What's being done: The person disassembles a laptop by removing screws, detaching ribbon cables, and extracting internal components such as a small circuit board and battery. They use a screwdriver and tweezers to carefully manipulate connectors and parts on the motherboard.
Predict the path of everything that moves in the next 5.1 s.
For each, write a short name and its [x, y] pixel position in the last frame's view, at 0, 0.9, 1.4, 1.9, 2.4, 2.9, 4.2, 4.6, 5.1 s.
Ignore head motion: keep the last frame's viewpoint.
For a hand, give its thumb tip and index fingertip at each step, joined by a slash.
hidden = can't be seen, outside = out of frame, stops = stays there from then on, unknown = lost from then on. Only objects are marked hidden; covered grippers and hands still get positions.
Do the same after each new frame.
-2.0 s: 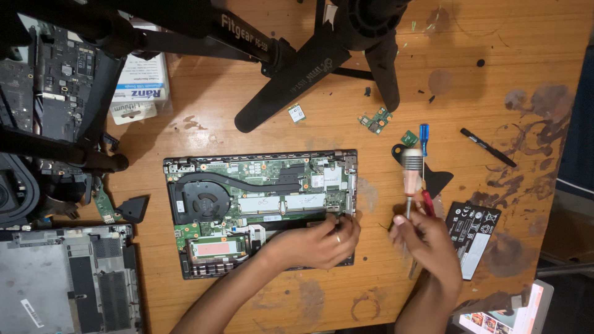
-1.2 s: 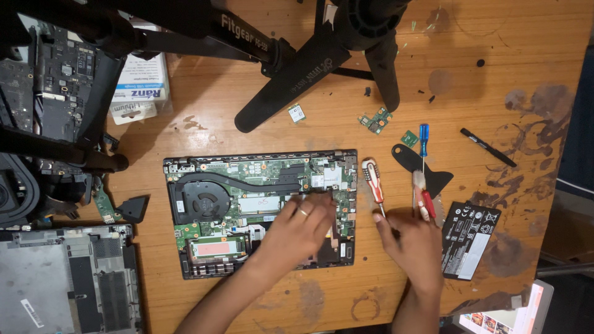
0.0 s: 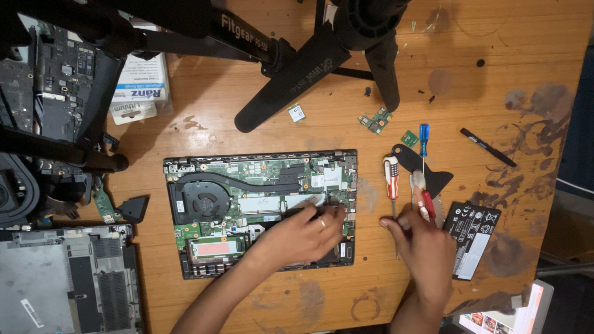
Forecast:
screwdriver with red and white flag-pattern handle: [393, 192] [373, 196] stops
thin black and silver bracket strip: hidden [343, 238] [343, 231] [347, 229] [342, 227] [326, 228] [336, 221] [339, 216] [345, 223]
left hand: [328, 232]/[331, 222] [321, 240]/[325, 228] [312, 222]/[316, 217] [304, 224]/[314, 219] [304, 225]/[305, 220] [292, 212]/[294, 210] [294, 213]/[297, 209] [297, 214]/[300, 212] [301, 210]/[306, 205]
right hand: [381, 221]/[403, 226] [347, 248]/[351, 243] [372, 242]/[378, 237] [389, 232]/[387, 231] [380, 233]/[378, 227] [368, 248]/[370, 242] [376, 229]/[383, 225] [381, 225]/[387, 223] [386, 238]/[395, 238]

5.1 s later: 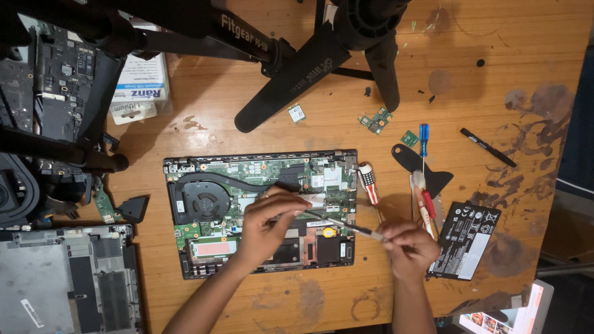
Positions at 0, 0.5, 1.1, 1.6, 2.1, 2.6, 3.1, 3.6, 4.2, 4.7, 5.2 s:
screwdriver with red and white flag-pattern handle: [373, 197] [373, 197] [373, 197] [373, 197] [385, 191] [445, 225] [516, 256] [563, 262] [564, 265] [546, 288] [405, 226]
thin black and silver bracket strip: [345, 225] [417, 237] [393, 176] stops
left hand: [301, 211]/[307, 207] [291, 209]/[292, 195] [144, 256]/[153, 239] [236, 286]/[239, 266] [362, 316]/[365, 298] [378, 285]/[375, 268] [374, 284]/[375, 281] [435, 242]/[433, 234] [437, 256]/[443, 250] [238, 284]/[235, 278] [172, 277]/[154, 266]
right hand: [386, 240]/[396, 240] [425, 246]/[434, 244] [390, 220]/[398, 211] [374, 224]/[388, 221] [392, 218]/[392, 212] [421, 241]/[418, 237] [483, 280]/[483, 264] [564, 267]/[559, 252] [559, 273]/[562, 257] [502, 278]/[500, 259] [373, 248]/[368, 240]

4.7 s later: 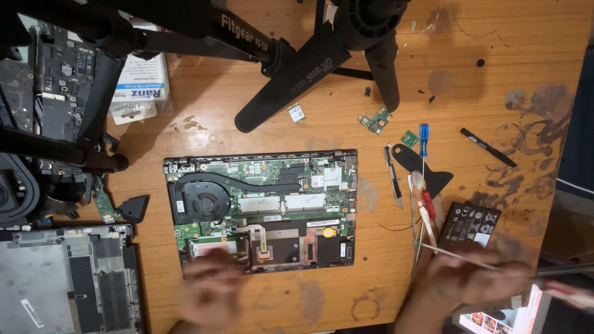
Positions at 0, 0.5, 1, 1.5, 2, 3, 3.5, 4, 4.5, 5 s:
screwdriver with red and white flag-pattern handle: [543, 286] [402, 225] [397, 211] [390, 192] [446, 184] stops
metal tweezers: [419, 245] [419, 245] [419, 245] [419, 245] [419, 245] [431, 255] [425, 263] [375, 252] [368, 242] [394, 261]
white and pink toothbrush: [426, 219] [426, 219] [426, 219] [426, 219] [426, 219] [431, 222] [388, 220] [388, 220] [388, 220] [402, 225]
left hand: [235, 283]/[231, 278] [168, 277]/[151, 265] [188, 267]/[176, 250] [195, 274]/[180, 257] [199, 268]/[178, 252] [195, 270]/[183, 253] [194, 270]/[181, 253] [197, 272]/[184, 256] [196, 271]/[189, 258] [199, 273]/[192, 262]
right hand: [499, 276]/[498, 257] [371, 247]/[366, 239] [368, 236]/[361, 233] [394, 223]/[395, 215] [437, 218]/[448, 211] [425, 272]/[430, 276] [431, 274]/[437, 271] [373, 254]/[387, 256] [372, 242]/[377, 241] [396, 255]/[405, 256]

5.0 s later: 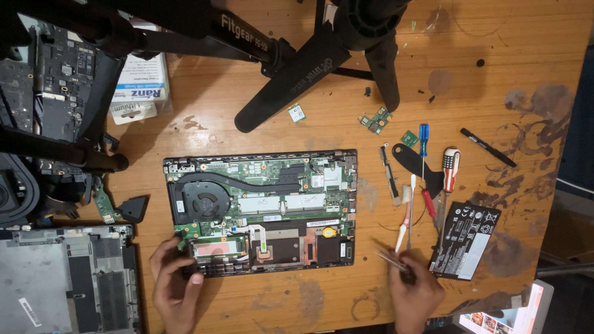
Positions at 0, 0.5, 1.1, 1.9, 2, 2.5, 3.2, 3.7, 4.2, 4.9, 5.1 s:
metal tweezers: [395, 262] [424, 283] [373, 246] [330, 271] [325, 274] [299, 289] [283, 309] [292, 309] [284, 302] [297, 297] [311, 281]
left hand: [201, 273]/[194, 261] [199, 269]/[192, 257] [185, 262]/[175, 248] [197, 261]/[188, 250] [197, 237]/[189, 230] [210, 234]/[209, 224] [226, 243]/[231, 231] [225, 246]/[232, 228] [228, 242]/[236, 232] [237, 254]/[241, 244] [236, 250]/[241, 243]
right hand: [397, 255]/[406, 256] [417, 268]/[419, 262] [361, 232]/[349, 233] [357, 275]/[375, 260] [339, 297]/[347, 287] [273, 292]/[268, 271] [262, 310]/[275, 286] [267, 312]/[283, 288] [257, 303]/[273, 283] [270, 288]/[275, 269] [279, 270]/[284, 256]

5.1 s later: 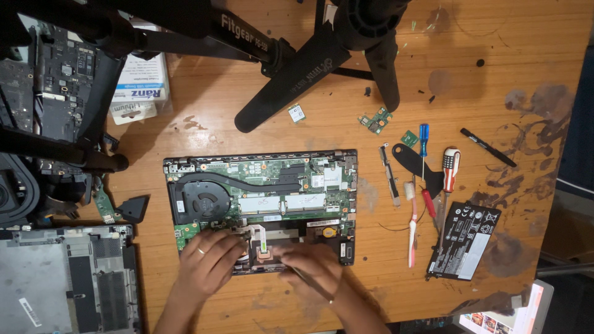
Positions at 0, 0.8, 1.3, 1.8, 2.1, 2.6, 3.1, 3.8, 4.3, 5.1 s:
metal tweezers: [310, 281] [288, 258] [273, 258] [271, 257] [266, 262] [267, 262] [268, 261] [274, 259] stops
left hand: [235, 249]/[240, 243] [222, 254]/[227, 240] [227, 239]/[224, 230] [224, 239]/[222, 230] [227, 241]/[229, 227] [223, 242]/[233, 229] [225, 242]/[233, 229] [223, 241]/[230, 225] stops
right hand: [278, 270]/[283, 255] [263, 264]/[273, 249] [259, 253]/[269, 252] [257, 252]/[267, 252] [250, 252]/[259, 252] [252, 256]/[263, 255] [252, 254]/[261, 256] [255, 253]/[266, 254] stops

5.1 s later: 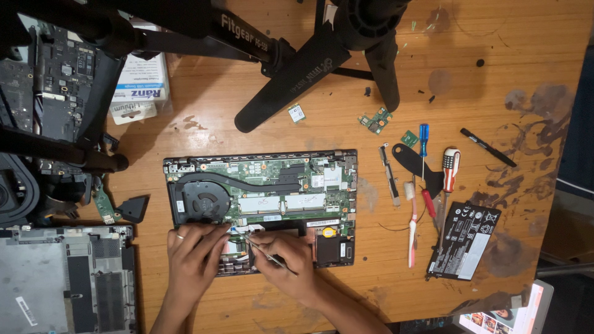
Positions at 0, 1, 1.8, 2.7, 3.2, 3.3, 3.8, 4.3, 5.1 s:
metal tweezers: [270, 256] [270, 252] [272, 253] [259, 258] [259, 262] [260, 262] [270, 270] [273, 280] [284, 275]
left hand: [226, 239]/[226, 224] [226, 239]/[228, 224] [226, 239]/[227, 224] [226, 239]/[227, 224] [226, 239]/[227, 224] [226, 239]/[227, 224] [230, 243]/[227, 229] [240, 247]/[237, 229] [231, 252]/[247, 236]
right hand: [256, 252]/[267, 253] [256, 249]/[270, 251] [258, 251]/[272, 252] [255, 260]/[268, 262] [258, 258]/[273, 264] [258, 258]/[274, 266] [264, 258]/[280, 269] [261, 271]/[273, 271] [265, 267]/[276, 262]

